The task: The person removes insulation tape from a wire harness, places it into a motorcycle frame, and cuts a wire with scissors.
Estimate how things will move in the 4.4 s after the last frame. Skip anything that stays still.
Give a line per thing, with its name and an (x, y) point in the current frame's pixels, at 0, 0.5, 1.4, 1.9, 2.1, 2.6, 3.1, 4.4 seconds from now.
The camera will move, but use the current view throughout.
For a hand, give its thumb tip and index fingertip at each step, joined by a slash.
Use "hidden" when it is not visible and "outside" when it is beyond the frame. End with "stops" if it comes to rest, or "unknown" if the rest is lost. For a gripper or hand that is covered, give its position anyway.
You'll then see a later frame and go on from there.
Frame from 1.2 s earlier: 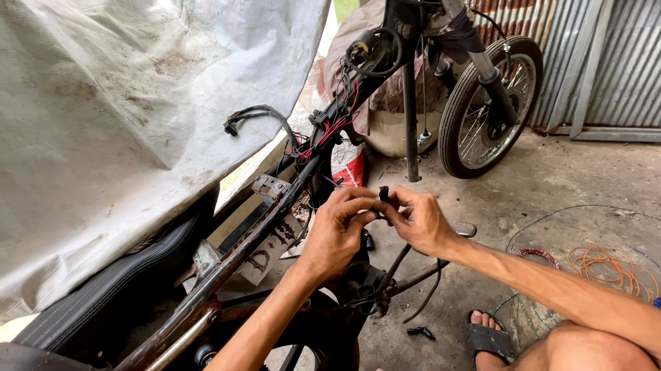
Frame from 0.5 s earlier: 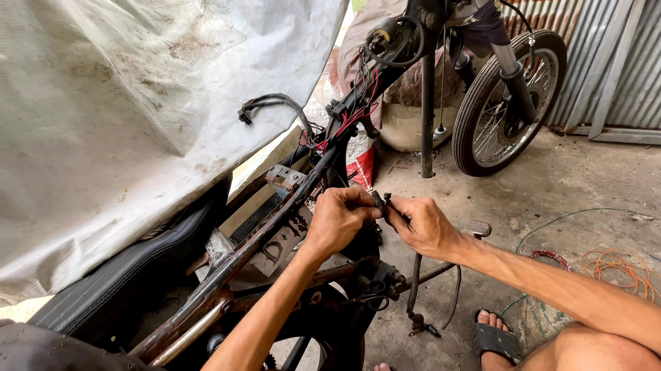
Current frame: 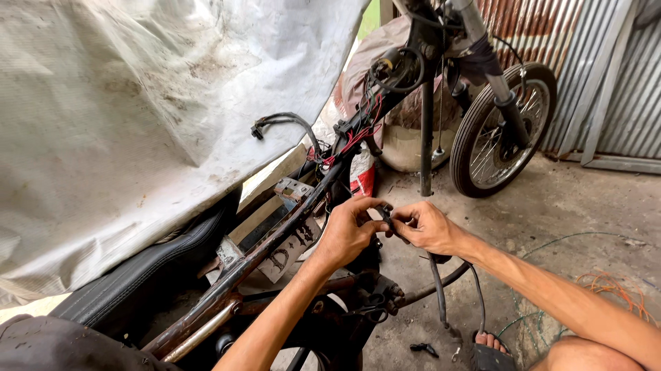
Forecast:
black wire harness: (431, 258) (424, 251) (433, 243) (424, 254) (420, 240) (416, 235) (420, 228) (377, 245)
left hand: (393, 225)/(388, 206) (367, 219)/(362, 200) (403, 150)/(407, 147) (408, 186)/(396, 182) (405, 188)/(400, 183) (390, 181)/(387, 187) (380, 194)/(377, 197) (367, 211)/(355, 201)
right hand: (386, 220)/(390, 236) (381, 225)/(376, 227) (401, 213)/(396, 214) (402, 200)/(398, 202) (396, 202)/(399, 199) (391, 203)/(394, 202) (399, 192)/(398, 204) (395, 215)/(390, 206)

